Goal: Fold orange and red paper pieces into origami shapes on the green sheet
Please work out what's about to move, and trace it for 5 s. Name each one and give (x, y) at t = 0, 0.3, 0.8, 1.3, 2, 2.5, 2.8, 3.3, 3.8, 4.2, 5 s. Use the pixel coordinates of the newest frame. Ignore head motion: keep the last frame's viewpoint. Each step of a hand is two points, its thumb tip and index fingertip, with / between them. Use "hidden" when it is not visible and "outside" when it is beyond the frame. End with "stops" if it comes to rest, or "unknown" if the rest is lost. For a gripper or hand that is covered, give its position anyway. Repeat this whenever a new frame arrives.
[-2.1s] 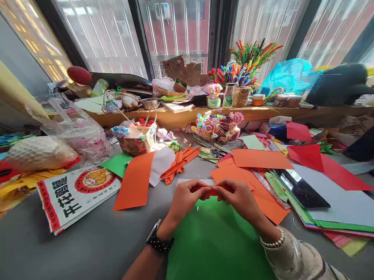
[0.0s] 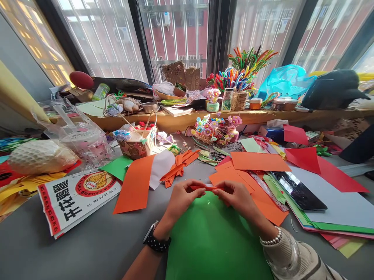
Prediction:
left hand: (206, 190)/(206, 188) (208, 188)/(206, 177) (210, 190)/(207, 196) (211, 191)/(209, 197) (208, 193)/(211, 198) (200, 185)/(201, 183) (200, 186)/(196, 186) (198, 187)/(200, 189) (202, 188)/(204, 189) (202, 188)/(205, 190) (198, 183)/(200, 184)
right hand: (213, 190)/(213, 191) (215, 189)/(214, 193) (212, 195)/(210, 194) (211, 193)/(210, 197) (213, 192)/(213, 197) (219, 185)/(219, 191) (221, 184)/(220, 188) (222, 185)/(220, 188) (218, 189)/(215, 191) (215, 189)/(221, 195) (220, 182)/(220, 187)

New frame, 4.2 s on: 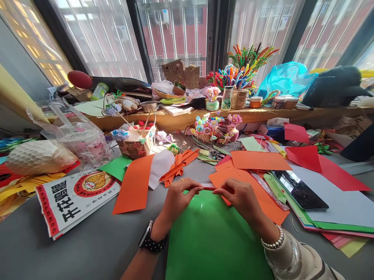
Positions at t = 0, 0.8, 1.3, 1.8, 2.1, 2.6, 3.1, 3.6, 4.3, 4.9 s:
narrow folded orange paper strip: (207, 188) (207, 182) (202, 180) (176, 166) hidden hidden hidden hidden hidden hidden
orange paper square: (230, 176) (230, 176) (230, 176) (230, 176) (230, 176) (225, 176) (218, 178) (204, 178) (219, 202) (220, 195)
green sheet in clear plastic sleeve: (217, 239) (217, 239) (217, 239) (217, 239) (216, 238) (215, 224) stops
left hand: (202, 188)/(204, 190) (197, 183)/(199, 184) (195, 181)/(197, 183) (190, 180)/(185, 163) (221, 262)/(214, 197) (215, 218)/(207, 179) (213, 183)/(218, 181) (202, 172)/(214, 170) (220, 191)/(229, 197) (217, 191)/(220, 193)
right hand: (214, 189)/(220, 194) (219, 182)/(219, 187) (226, 176)/(226, 182) (218, 189)/(219, 179) (229, 210)/(215, 179) (225, 185)/(215, 180) (235, 172)/(230, 165) (221, 190)/(206, 173) (217, 184)/(213, 186) (221, 179)/(216, 183)

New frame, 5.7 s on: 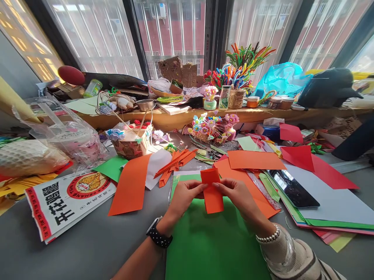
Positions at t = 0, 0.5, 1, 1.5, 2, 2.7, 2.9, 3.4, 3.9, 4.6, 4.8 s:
orange paper square: (212, 191) (209, 185) (207, 181) (210, 187) (210, 180) (207, 201) (210, 196) (213, 190) (214, 189) (209, 187) (208, 188)
left hand: (208, 184)/(211, 184) (205, 180)/(206, 180) (198, 177)/(193, 164) (205, 189)/(213, 187) (201, 186)/(208, 182) (209, 188)/(212, 192) (205, 185)/(207, 192) (202, 181)/(203, 186) (201, 182)/(200, 188) (201, 186)/(204, 185) (206, 190)/(209, 186)
right hand: (214, 184)/(213, 188) (212, 187)/(214, 191) (217, 186)/(216, 190) (214, 189)/(210, 190) (224, 183)/(217, 181) (216, 185)/(214, 191) (221, 181)/(218, 186) (224, 175)/(223, 182) (227, 174)/(224, 181) (218, 185)/(214, 187) (215, 189)/(211, 188)

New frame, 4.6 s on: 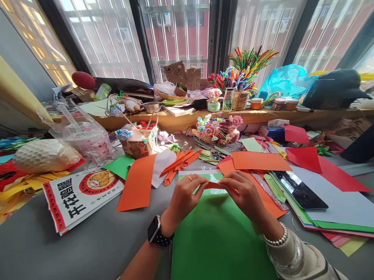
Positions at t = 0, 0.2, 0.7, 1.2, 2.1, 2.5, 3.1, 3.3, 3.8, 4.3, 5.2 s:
orange paper square: (214, 186) (213, 186) (213, 183) (213, 185) (216, 177) (213, 185) (214, 184) (216, 177) (213, 182) stops
right hand: (223, 184)/(218, 186) (220, 187)/(215, 187) (225, 184)/(219, 185) (221, 186)/(215, 185) (233, 176)/(229, 175) (219, 186)/(216, 184) (221, 187)/(215, 186) (232, 178)/(226, 176) (222, 184)/(217, 184) (221, 185)/(216, 184) (224, 184)/(219, 182)

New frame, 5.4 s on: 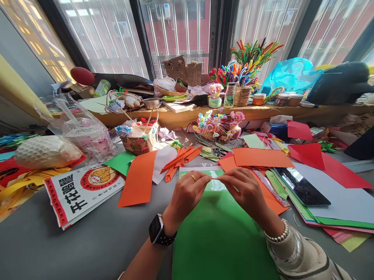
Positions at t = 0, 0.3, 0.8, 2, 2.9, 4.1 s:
orange paper square: (214, 178) (215, 173) (218, 176) (214, 178) (212, 186) (216, 184)
left hand: (207, 182)/(213, 179) (203, 179)/(209, 176) (198, 173)/(202, 168) (204, 178)/(208, 177) (212, 189)/(212, 165) (208, 182)/(212, 171)
right hand: (224, 181)/(219, 180) (235, 172)/(231, 168) (228, 178)/(222, 177) (236, 170)/(232, 165) (221, 182)/(216, 183) (225, 179)/(220, 175)

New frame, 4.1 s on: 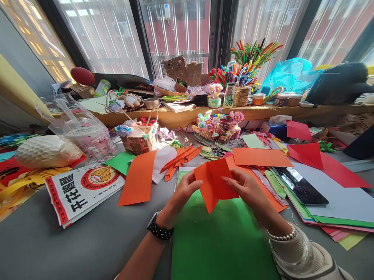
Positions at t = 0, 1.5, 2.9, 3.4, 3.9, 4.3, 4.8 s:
orange paper square: (215, 183) (221, 185) (225, 189) (222, 193) (224, 205) stops
left hand: (207, 181)/(212, 170) (213, 187)/(221, 181) (217, 188)/(223, 183) (215, 182)/(217, 183) (215, 182)/(218, 185) (215, 182)/(217, 184) (216, 182)/(215, 183)
right hand: (224, 178)/(219, 174) (225, 181)/(219, 179) (227, 183)/(221, 181) (226, 181)/(221, 183) (224, 179)/(220, 186) (225, 178)/(220, 187) (225, 176)/(220, 182)

